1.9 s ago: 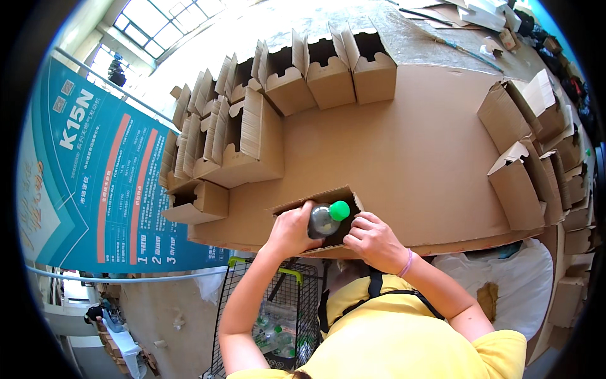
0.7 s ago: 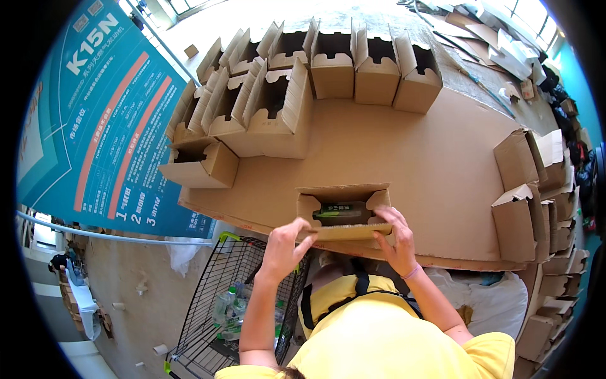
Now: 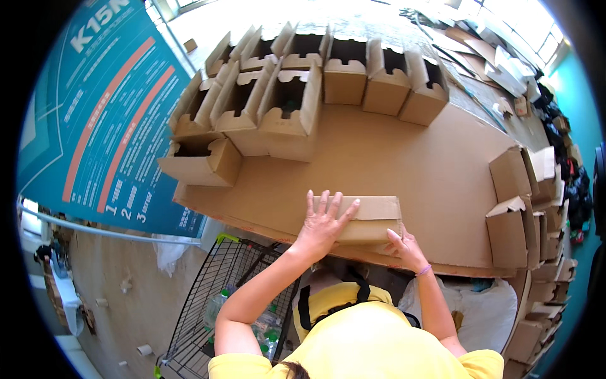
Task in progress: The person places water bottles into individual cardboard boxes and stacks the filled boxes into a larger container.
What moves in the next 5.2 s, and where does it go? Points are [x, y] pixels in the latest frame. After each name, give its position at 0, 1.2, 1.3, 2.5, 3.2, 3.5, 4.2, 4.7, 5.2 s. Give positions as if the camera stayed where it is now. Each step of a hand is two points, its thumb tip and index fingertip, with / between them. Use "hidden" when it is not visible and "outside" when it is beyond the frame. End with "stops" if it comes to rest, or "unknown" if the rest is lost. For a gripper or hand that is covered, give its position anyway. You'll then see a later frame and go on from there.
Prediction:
small brown cardboard box: [358, 221] [265, 164] stops
small brown cardboard box: [508, 234] [508, 234] [508, 234] [441, 202] [360, 218] [368, 213] [366, 218] [368, 222] [375, 228]
clear water bottle with green cap: hidden hidden hidden hidden [234, 338] [236, 339] [239, 331] [240, 290] [397, 217]
left hand: [335, 238]/[356, 202] [246, 174]/[250, 151] [244, 175]/[248, 152] [242, 234]/[233, 216] [257, 321]/[246, 321] [256, 333]/[247, 327] [261, 346]/[253, 335] [238, 289]/[220, 281] [392, 239]/[384, 194]
right hand: [387, 232]/[391, 223] [299, 198]/[310, 180] [305, 202]/[315, 184] [456, 232]/[453, 226] [394, 237]/[389, 235] [403, 230]/[396, 226] [401, 241]/[391, 233] [402, 250]/[397, 244] [386, 254]/[387, 253]

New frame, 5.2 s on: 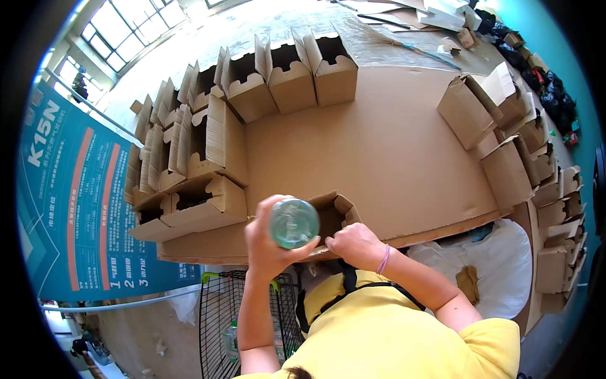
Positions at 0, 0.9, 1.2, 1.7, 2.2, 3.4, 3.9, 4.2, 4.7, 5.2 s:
small brown cardboard box: [324, 226] [288, 237] [285, 232] [288, 241] [293, 240] [190, 242] stops
small brown cardboard box: [509, 172] [509, 172] [509, 172] [509, 172] [509, 172] [509, 172] [509, 172] [505, 175] [358, 193] [279, 235]
clear water bottle with green cap: [294, 223] [302, 237] hidden hidden hidden hidden hidden hidden [187, 242] [187, 242]
left hand: [314, 240]/[284, 201] [306, 247]/[302, 224] [271, 264]/[255, 249] [285, 254]/[259, 223] [281, 259]/[273, 225] [192, 264]/[173, 240] [205, 264]/[185, 244] [201, 283]/[185, 271] [243, 326]/[235, 323] [296, 348]/[287, 349]
right hand: [339, 248]/[340, 246] [328, 248]/[326, 240] [326, 219]/[326, 193] [332, 211]/[323, 196] [330, 215]/[334, 219] [299, 214]/[303, 192] [509, 172]/[524, 160] [494, 185]/[502, 179] [385, 218]/[384, 216] [329, 238]/[322, 237]

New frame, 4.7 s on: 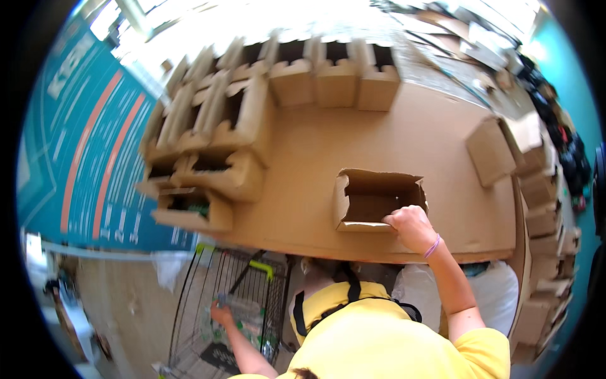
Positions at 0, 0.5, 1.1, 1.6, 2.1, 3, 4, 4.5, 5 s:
small brown cardboard box: [379, 201] [294, 223] [296, 224] [307, 224] [313, 223] [299, 223] [291, 229] [302, 226] [305, 208]
clear water bottle with green cap: hidden [215, 318] [219, 318] [222, 319] [190, 290] hidden [300, 234] hidden hidden
left hand: [223, 305]/[216, 300] [270, 339]/[260, 338] [222, 321]/[211, 313] [230, 319]/[213, 310] [164, 305]/[160, 289] [318, 230]/[321, 210] [280, 258]/[271, 242] [289, 260]/[280, 210] [291, 231]/[300, 192]
right hand: [397, 231]/[396, 229] [341, 238]/[335, 235] [345, 244]/[338, 237] [348, 250]/[341, 241] [338, 252]/[336, 242] [324, 251]/[325, 250] [328, 241]/[330, 225] [334, 224]/[348, 200] [349, 209]/[354, 198]

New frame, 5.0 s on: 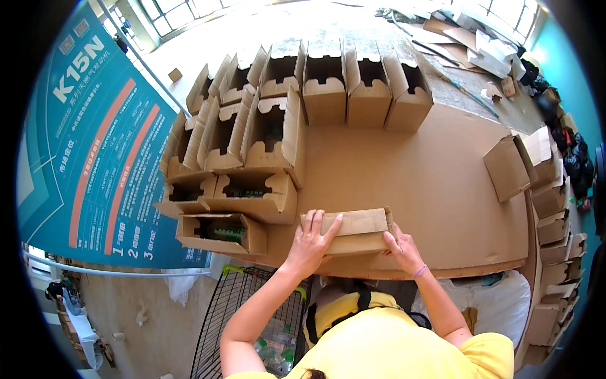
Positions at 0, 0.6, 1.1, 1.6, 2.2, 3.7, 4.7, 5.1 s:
small brown cardboard box: [347, 232] [333, 135] [333, 132] [340, 125] stops
small brown cardboard box: [509, 168] [509, 168] [509, 168] [505, 168] [435, 198] [384, 225] [380, 247] [377, 234]
clear water bottle with green cap: hidden hidden hidden hidden hidden [261, 351] [382, 262] [387, 232]
left hand: [328, 253]/[340, 216] [317, 139]/[326, 115] [312, 136]/[318, 114] [319, 185]/[320, 161] [261, 312]/[259, 309] [264, 345]/[261, 340] [388, 258]/[375, 233] [396, 237]/[394, 219]
right hand: [386, 230]/[387, 219] [363, 131]/[364, 139] [413, 164]/[419, 153] [510, 182]/[517, 172] [448, 224]/[449, 222] [411, 261]/[424, 246] [405, 259]/[405, 258] [397, 251]/[396, 250]

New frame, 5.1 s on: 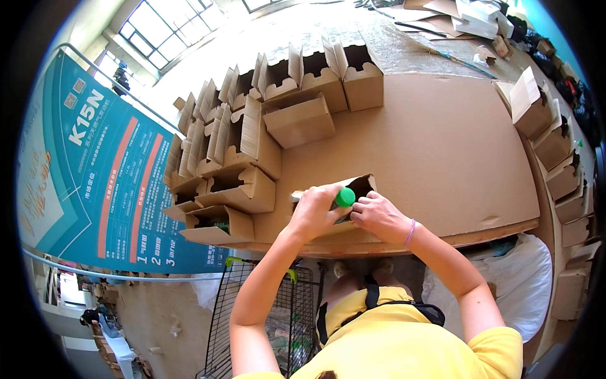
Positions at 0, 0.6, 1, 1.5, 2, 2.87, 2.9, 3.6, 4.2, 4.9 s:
small brown cardboard box: [336, 207] [334, 198] [334, 194] [335, 202] [340, 201] [303, 144] stops
brown cardboard box with tall flaps: [530, 104] [530, 104] [530, 104] [530, 104] [530, 104] [530, 104] [530, 104] [530, 104] [533, 105] [426, 140]
left hand: [346, 205]/[342, 188] [361, 203]/[358, 201] [332, 203]/[334, 185] [311, 199]/[298, 179] [323, 220]/[331, 185] [290, 165]/[296, 134] [288, 166]/[294, 134] [376, 235]/[377, 206] [386, 256]/[388, 222] [393, 250]/[394, 223]
right hand: [360, 222]/[360, 221] [357, 220]/[360, 220] [361, 214]/[363, 198] [365, 203]/[377, 178] [370, 200]/[380, 193] [338, 142]/[344, 144] [345, 145]/[350, 145] [526, 116]/[531, 108] [520, 100]/[521, 99] [484, 185]/[473, 176]

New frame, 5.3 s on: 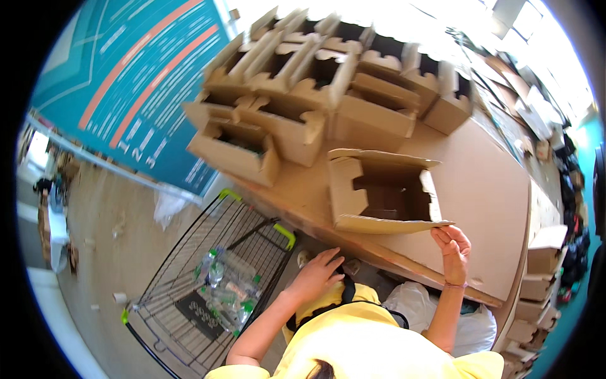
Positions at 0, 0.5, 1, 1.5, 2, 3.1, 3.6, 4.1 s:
brown cardboard box with tall flaps: [386, 192] [377, 195] [383, 196] [376, 196] [388, 200] [372, 197] [366, 195] [384, 191]
clear water bottle with green cap: [244, 313] [244, 313] [253, 310] [231, 298] [400, 247] hidden hidden hidden
left hand: [341, 277]/[342, 259] [233, 289]/[230, 285] [266, 324]/[260, 312] [238, 290]/[232, 289] [272, 205]/[282, 143] [372, 202]/[375, 200] [226, 275]/[223, 272] [240, 316]/[226, 320]
right hand: [452, 242]/[447, 227] [433, 227]/[431, 212] [417, 231]/[422, 221] [410, 235]/[414, 221] [408, 239]/[416, 234] [389, 237]/[401, 237] [412, 222]/[416, 218] [432, 222]/[437, 215]

